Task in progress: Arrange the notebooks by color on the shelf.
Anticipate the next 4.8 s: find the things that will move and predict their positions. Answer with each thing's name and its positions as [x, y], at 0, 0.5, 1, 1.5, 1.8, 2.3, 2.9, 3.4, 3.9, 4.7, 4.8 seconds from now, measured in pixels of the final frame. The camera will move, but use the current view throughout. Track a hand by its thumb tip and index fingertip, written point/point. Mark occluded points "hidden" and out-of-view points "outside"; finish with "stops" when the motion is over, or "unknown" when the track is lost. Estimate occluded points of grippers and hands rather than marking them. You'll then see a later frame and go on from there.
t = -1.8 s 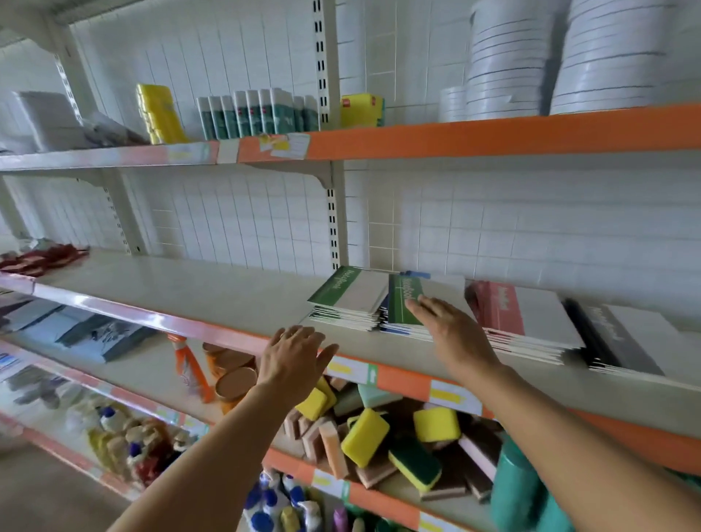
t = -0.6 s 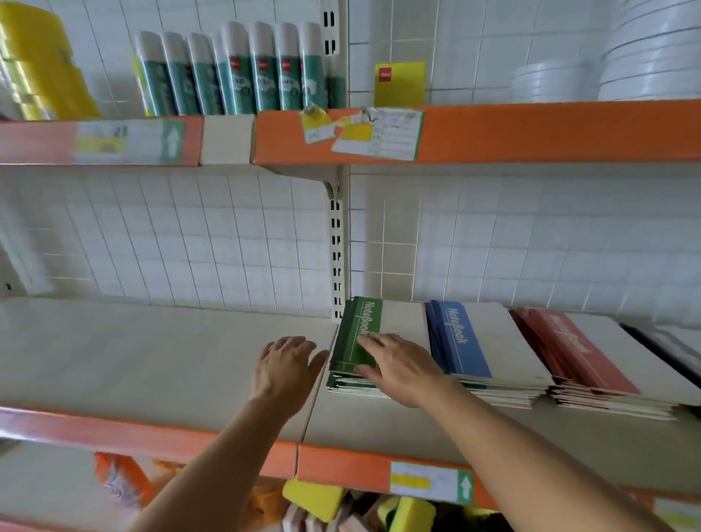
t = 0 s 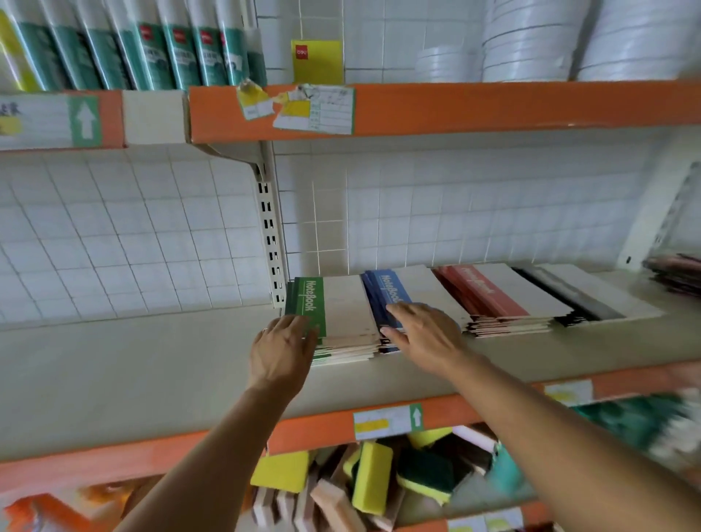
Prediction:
red and white notebook: hidden hidden hidden hidden hidden [695, 264] [695, 264] outside outside outside [691, 304]
left hand: [313, 331]/[308, 338] [494, 351]/[473, 351] outside outside outside outside outside outside outside outside outside
right hand: [384, 325]/[389, 303] [595, 368]/[593, 339] outside outside outside outside outside outside outside outside outside

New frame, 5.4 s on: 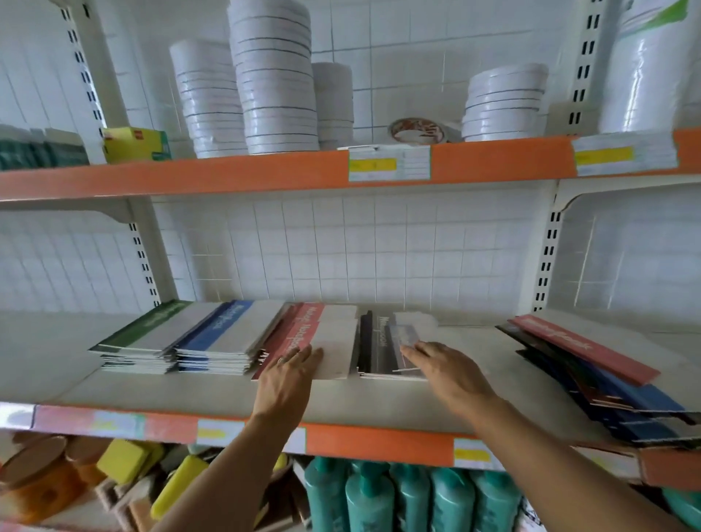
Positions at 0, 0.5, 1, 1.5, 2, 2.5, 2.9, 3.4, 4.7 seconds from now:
red and white notebook: [602, 344] [602, 344] [602, 344] [602, 344] [602, 344] [637, 367] [691, 354] outside [361, 338]
blue and white notebook: hidden hidden hidden hidden hidden hidden [636, 369] [625, 381] [245, 366]
left hand: [301, 378]/[315, 380] [345, 374]/[331, 336] [342, 348]/[334, 326] [462, 351]/[443, 332] [634, 395]/[588, 374] [637, 390]/[610, 371] [652, 389]/[625, 378] [670, 424]/[667, 374] [226, 411]/[258, 380]
right hand: [432, 360]/[399, 332] [399, 369]/[391, 338] [394, 359]/[397, 329] [554, 354]/[545, 323] [646, 393]/[635, 355] [691, 429]/[644, 365] outside/[696, 350] outside [383, 364]/[341, 324]

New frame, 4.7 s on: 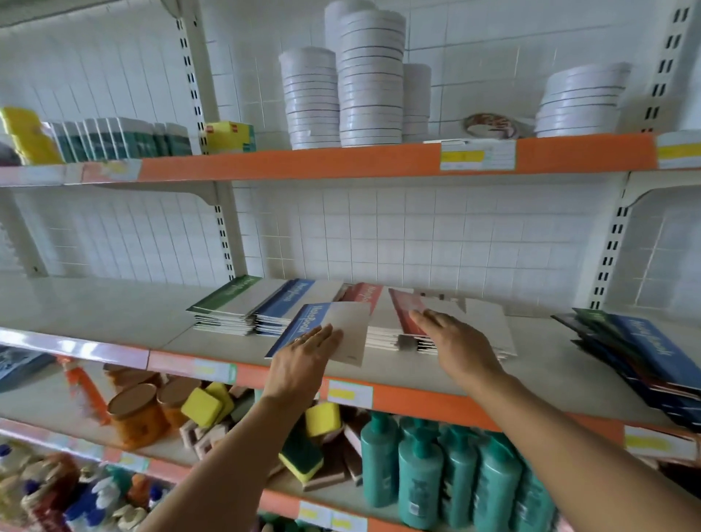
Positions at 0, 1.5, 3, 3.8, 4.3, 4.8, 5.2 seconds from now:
red and white notebook: [427, 313] [378, 308] stops
blue and white notebook: [321, 331] [302, 300] stops
blue and white notebook: [668, 351] [668, 351] [668, 351] outside outside [629, 313] [560, 297]
gray and white notebook: hidden hidden hidden outside [682, 380] [532, 332] [465, 323]
left hand: [313, 363]/[338, 341] [332, 317]/[334, 311] [660, 367]/[650, 351] outside outside [558, 345]/[551, 324] [467, 329]/[473, 318]
right hand: [450, 335]/[412, 298] [363, 327]/[379, 304] outside outside outside outside/[663, 291] [610, 315]/[576, 275]

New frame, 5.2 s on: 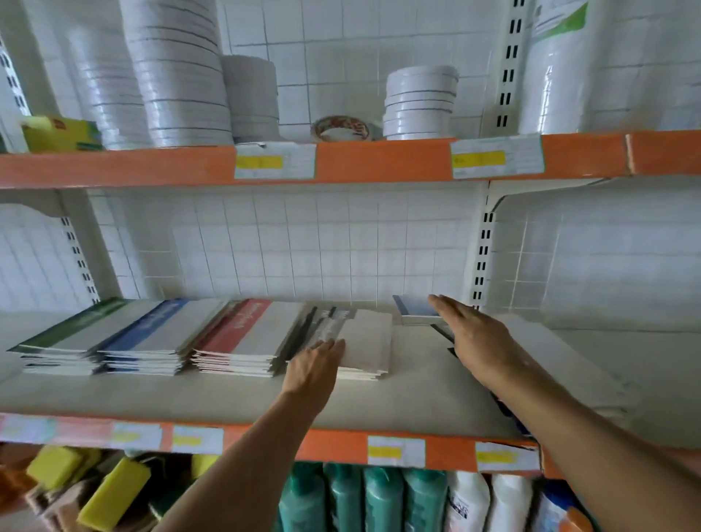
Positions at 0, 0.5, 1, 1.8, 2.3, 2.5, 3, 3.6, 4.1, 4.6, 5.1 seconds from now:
blue and white notebook: [429, 307] [401, 318] [296, 317] [169, 325] [175, 319] stops
left hand: [332, 350]/[344, 336] [338, 358]/[327, 338] [189, 382]/[186, 373] [63, 352]/[75, 355] [104, 330]/[113, 320] [109, 333]/[119, 322] [158, 357]/[177, 348] [349, 442]/[353, 418] [469, 410]/[468, 386] [506, 377]/[497, 359] [508, 388]/[490, 389]
right hand: [465, 326]/[433, 286] [435, 361]/[398, 320] [327, 355]/[292, 316] [151, 348]/[136, 324] [143, 346]/[145, 324] [133, 346]/[144, 322] [224, 377]/[243, 357] [467, 484]/[475, 439] [570, 434]/[573, 395] [549, 410]/[556, 349] [555, 403]/[556, 384]

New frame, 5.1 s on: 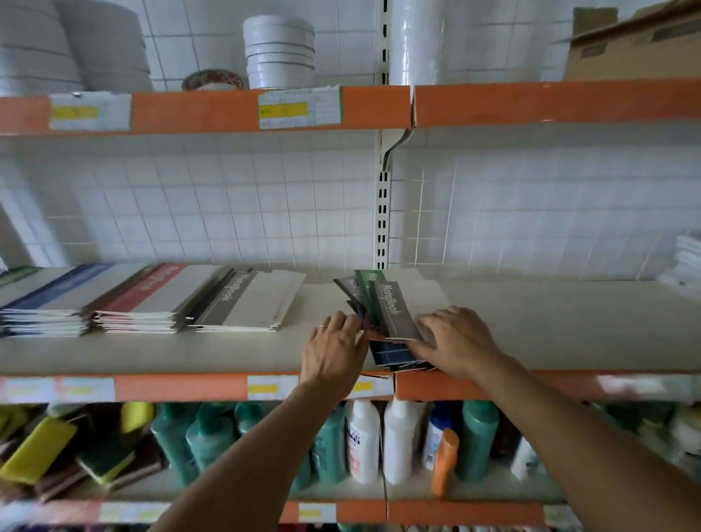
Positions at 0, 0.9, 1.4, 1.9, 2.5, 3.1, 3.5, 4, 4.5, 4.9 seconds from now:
gray and white notebook: [414, 308] [433, 299] [434, 298] [454, 293] [448, 284] [288, 281] [250, 296] stops
green and white notebook: [375, 291] [392, 318] [378, 321] [410, 317] [388, 310] [200, 307] [134, 307] [77, 297] outside outside
left hand: [366, 329]/[357, 331] [411, 401]/[406, 343] [372, 384]/[389, 357] [433, 357]/[428, 330] [388, 332]/[407, 304] [149, 336]/[190, 311] [78, 335]/[123, 330] [23, 322]/[64, 315] outside outside
right hand: [405, 339]/[415, 324] [461, 323]/[426, 282] [465, 324]/[427, 282] [480, 321]/[447, 275] [480, 310]/[445, 266] [298, 299]/[262, 268] [236, 315]/[218, 291] [194, 315]/[217, 290] [137, 299]/[170, 299] [116, 291]/[149, 292]

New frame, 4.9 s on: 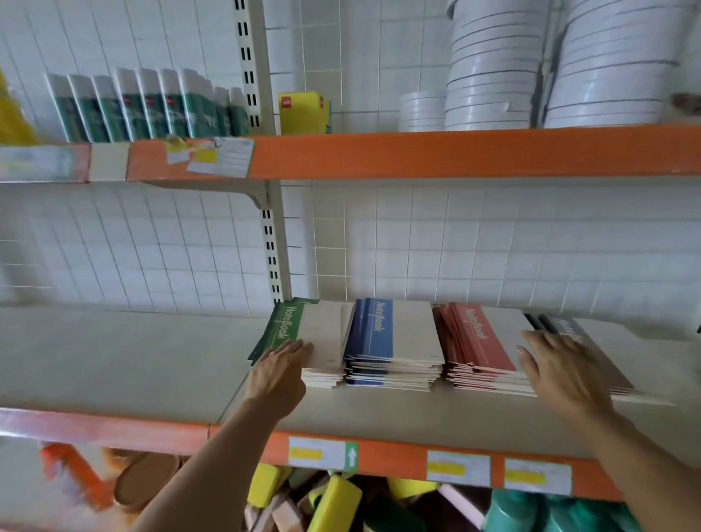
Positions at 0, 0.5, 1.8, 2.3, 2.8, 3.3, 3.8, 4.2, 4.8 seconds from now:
green and white notebook: outside outside outside outside outside outside outside [661, 332] [591, 314]
red and white notebook: outside outside outside outside outside outside outside [536, 374] [489, 344]
left hand: [292, 364]/[314, 331] [389, 364]/[372, 337] outside outside outside outside outside [611, 408]/[605, 367] [547, 377]/[527, 345]
right hand: [524, 345]/[533, 346] [534, 380]/[543, 366] outside outside outside outside outside outside [677, 344]/[626, 298]

